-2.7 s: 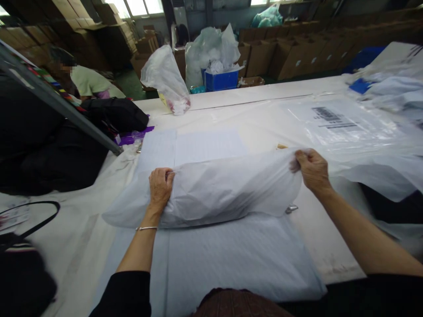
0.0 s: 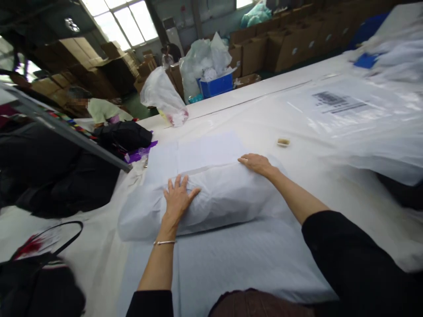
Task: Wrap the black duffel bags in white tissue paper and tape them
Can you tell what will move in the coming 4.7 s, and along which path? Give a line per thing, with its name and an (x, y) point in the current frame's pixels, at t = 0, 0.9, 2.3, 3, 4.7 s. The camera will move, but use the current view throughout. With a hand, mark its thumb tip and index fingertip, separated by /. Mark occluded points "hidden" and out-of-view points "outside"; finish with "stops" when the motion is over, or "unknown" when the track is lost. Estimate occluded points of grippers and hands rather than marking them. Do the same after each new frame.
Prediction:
right hand: (240, 159)/(242, 161) (290, 190)/(292, 195) (228, 172)/(227, 170) (242, 152)/(241, 147) (330, 213)/(334, 208)

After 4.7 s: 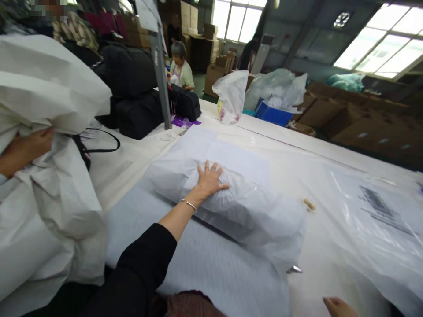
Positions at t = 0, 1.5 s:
right hand: (325, 295)/(332, 294) (207, 161)/(209, 159)

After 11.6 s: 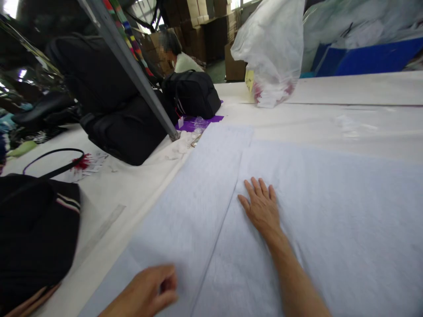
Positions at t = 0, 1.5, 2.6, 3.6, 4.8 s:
flat white tissue paper sheet: (182, 220) (185, 211) stops
left hand: (176, 288)/(173, 284) (221, 189)/(218, 192) (233, 194)/(233, 192) (232, 195)/(234, 185) (236, 194)/(237, 186)

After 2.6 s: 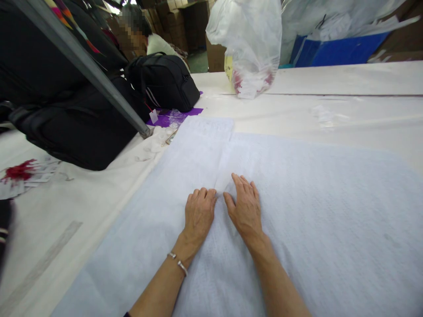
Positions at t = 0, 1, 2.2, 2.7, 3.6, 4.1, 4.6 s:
flat white tissue paper sheet: (159, 225) (159, 226) (155, 228) (197, 182) stops
left hand: (214, 197)/(214, 194) (213, 198)/(215, 186) (217, 197)/(219, 187) (221, 195)/(222, 184) (228, 195)/(224, 181) stops
right hand: (229, 192)/(233, 175) (222, 195)/(225, 178) (225, 192)/(227, 181) (257, 238)/(253, 215) unknown

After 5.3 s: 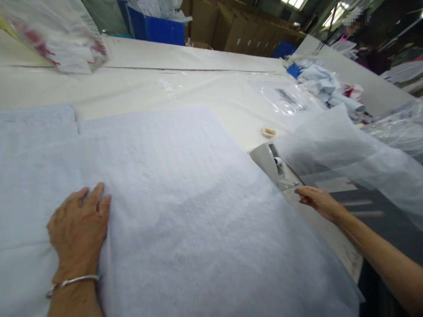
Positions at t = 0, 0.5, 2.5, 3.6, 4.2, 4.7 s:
left hand: (107, 195)/(101, 183) (107, 200)/(106, 186) (41, 226)/(48, 211) outside outside outside

